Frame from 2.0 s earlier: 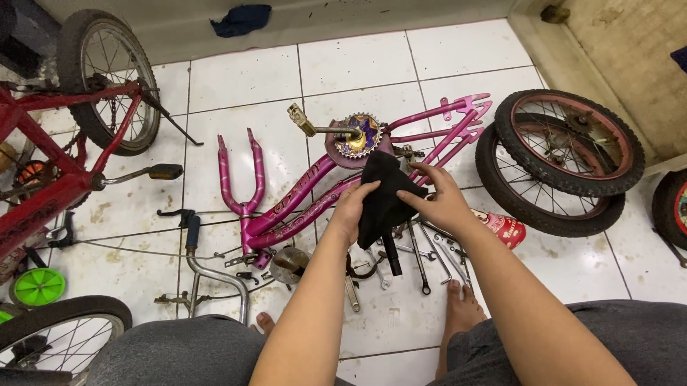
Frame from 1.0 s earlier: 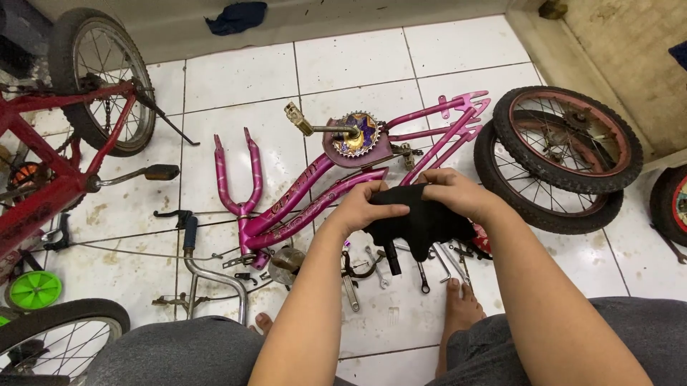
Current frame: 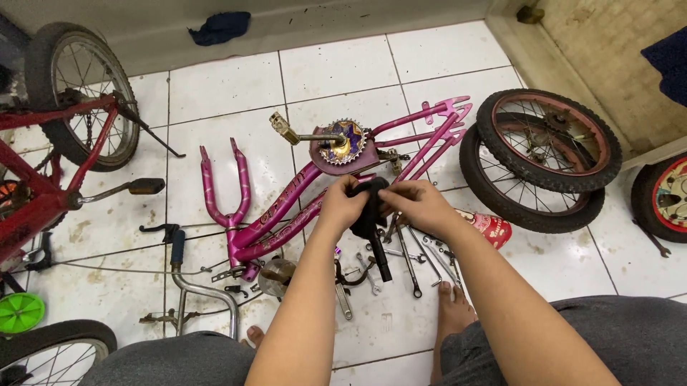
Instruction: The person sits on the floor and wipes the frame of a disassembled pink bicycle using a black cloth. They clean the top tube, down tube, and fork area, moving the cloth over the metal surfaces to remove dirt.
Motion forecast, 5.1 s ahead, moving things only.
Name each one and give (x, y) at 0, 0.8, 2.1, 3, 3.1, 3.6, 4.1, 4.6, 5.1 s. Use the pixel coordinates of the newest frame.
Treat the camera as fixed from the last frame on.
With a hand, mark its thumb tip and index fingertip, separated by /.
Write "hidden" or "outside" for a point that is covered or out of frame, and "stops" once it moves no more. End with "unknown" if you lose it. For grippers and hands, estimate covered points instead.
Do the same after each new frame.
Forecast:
black cloth: (369, 207) (375, 208) (319, 205) (322, 213) (325, 213) (312, 229) (309, 240) (301, 237) (293, 235)
clear plastic cup with brush: (277, 277) (277, 277) (279, 281) (286, 279) (286, 277) (259, 298) (198, 336) (198, 347) (194, 341)
left hand: (365, 195)/(362, 196) (366, 198)/(354, 189) (299, 284)/(272, 260) (291, 291)/(272, 257) (291, 288)/(270, 254) (267, 310)/(235, 276) (203, 332)/(170, 326) (204, 349)/(162, 344) (207, 279)/(179, 265)
right hand: (380, 195)/(377, 196) (372, 187)/(376, 177) (336, 231)/(312, 206) (344, 211)/(331, 200) (347, 210)/(335, 200) (331, 223)/(319, 215) (327, 231)/(316, 224) (320, 231)/(309, 225) (311, 232)/(301, 223)

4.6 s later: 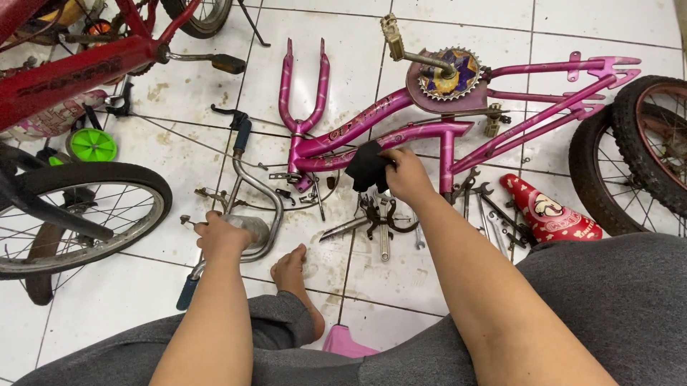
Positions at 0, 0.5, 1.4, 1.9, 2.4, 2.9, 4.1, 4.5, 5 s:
black cloth: (368, 166) (363, 160) (393, 154) (391, 163) (390, 164) (417, 159) (349, 167) (392, 145) (317, 173)
left hand: (251, 236)/(216, 218) (273, 173)/(251, 150) (410, 157)/(403, 134) (397, 161)/(389, 161) (395, 183)/(414, 155) (416, 174)/(411, 167) (356, 175)/(345, 155) (386, 167)/(396, 142) (325, 186)/(310, 167)
right hand: (391, 166)/(381, 156) (383, 164)/(375, 151) (445, 173)/(487, 164) (444, 166)/(462, 173) stops

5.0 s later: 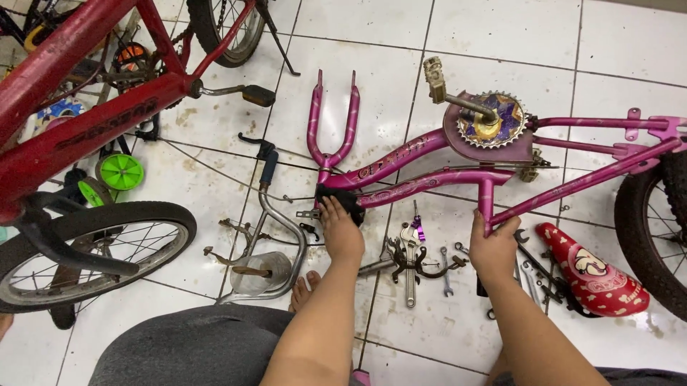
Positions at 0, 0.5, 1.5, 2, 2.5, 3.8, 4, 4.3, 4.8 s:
black cloth: (339, 204) (376, 192) (381, 192) (387, 190) (393, 186) (421, 179) (427, 177) (414, 182) (387, 190)
left hand: (346, 218)/(332, 198) (383, 211)/(380, 189) (403, 200)/(385, 185) (415, 180)/(401, 175) (412, 182)/(408, 169) (435, 171)/(427, 162) (438, 166)/(430, 160) (422, 174)/(412, 168) (399, 183)/(391, 180)

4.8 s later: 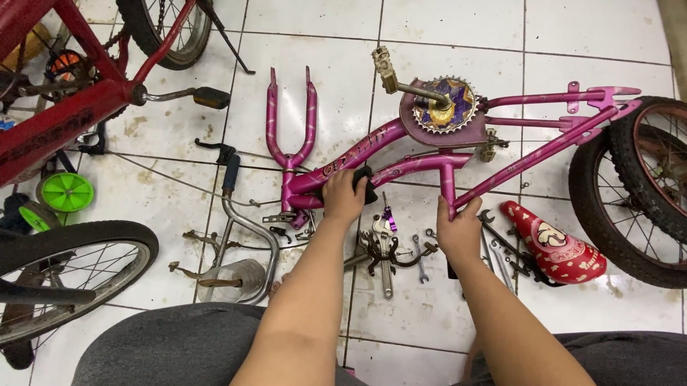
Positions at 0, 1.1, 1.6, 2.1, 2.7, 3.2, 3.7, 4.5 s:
black cloth: (354, 186) (338, 196) (342, 197) (314, 160) (364, 144) (363, 148) (353, 153) (365, 144)
left hand: (365, 178)/(357, 175) (352, 190)/(348, 184) (351, 196)/(343, 183) (311, 160)/(305, 156) (375, 142)/(369, 131) (364, 151)/(360, 136) (360, 150)/(355, 140) (373, 140)/(365, 133)

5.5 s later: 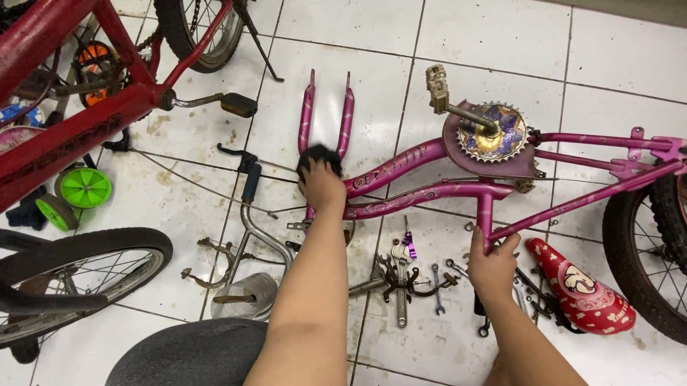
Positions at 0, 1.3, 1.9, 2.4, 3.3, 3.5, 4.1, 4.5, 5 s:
black cloth: (319, 165) (387, 168) (407, 196) (416, 254) stops
thin brake cable: (323, 271) (323, 271) (323, 271) (323, 271) (323, 271) (323, 271) (323, 271) (323, 271) (343, 218)
left hand: (324, 161)/(322, 160) (395, 181)/(393, 161) (404, 208)/(399, 191) (394, 220)/(393, 214) (403, 193)/(400, 201) (413, 194)/(397, 214) (398, 198)/(385, 216) (378, 202)/(368, 219) (333, 199)/(340, 215)

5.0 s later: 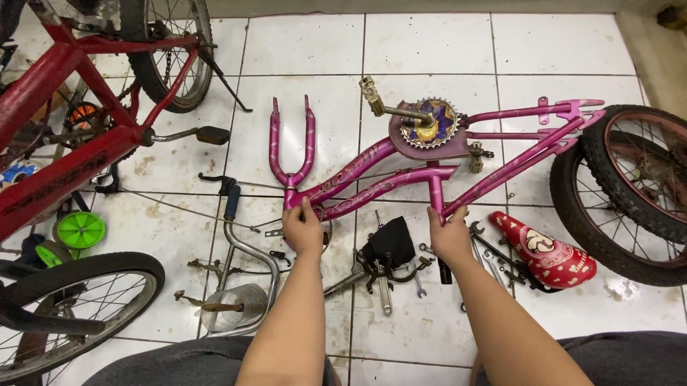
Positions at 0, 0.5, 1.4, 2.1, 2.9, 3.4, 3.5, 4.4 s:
thin brake cable: (311, 214) (341, 154) (319, 177) (293, 178) (333, 213) (318, 254) stops
left hand: (304, 202)/(313, 216) (365, 164)/(371, 151) (344, 184)/(348, 181) (297, 184)/(295, 180) (372, 217)/(358, 188) (240, 191)/(241, 183) (230, 188)/(233, 177) (277, 232)/(284, 219)
right hand: (433, 210)/(451, 213) (429, 209)/(447, 212) (428, 209)/(446, 212) (429, 210)/(448, 211) (432, 211)/(450, 211) (439, 215)/(466, 204) (423, 219)/(433, 209) (328, 202)/(346, 209)

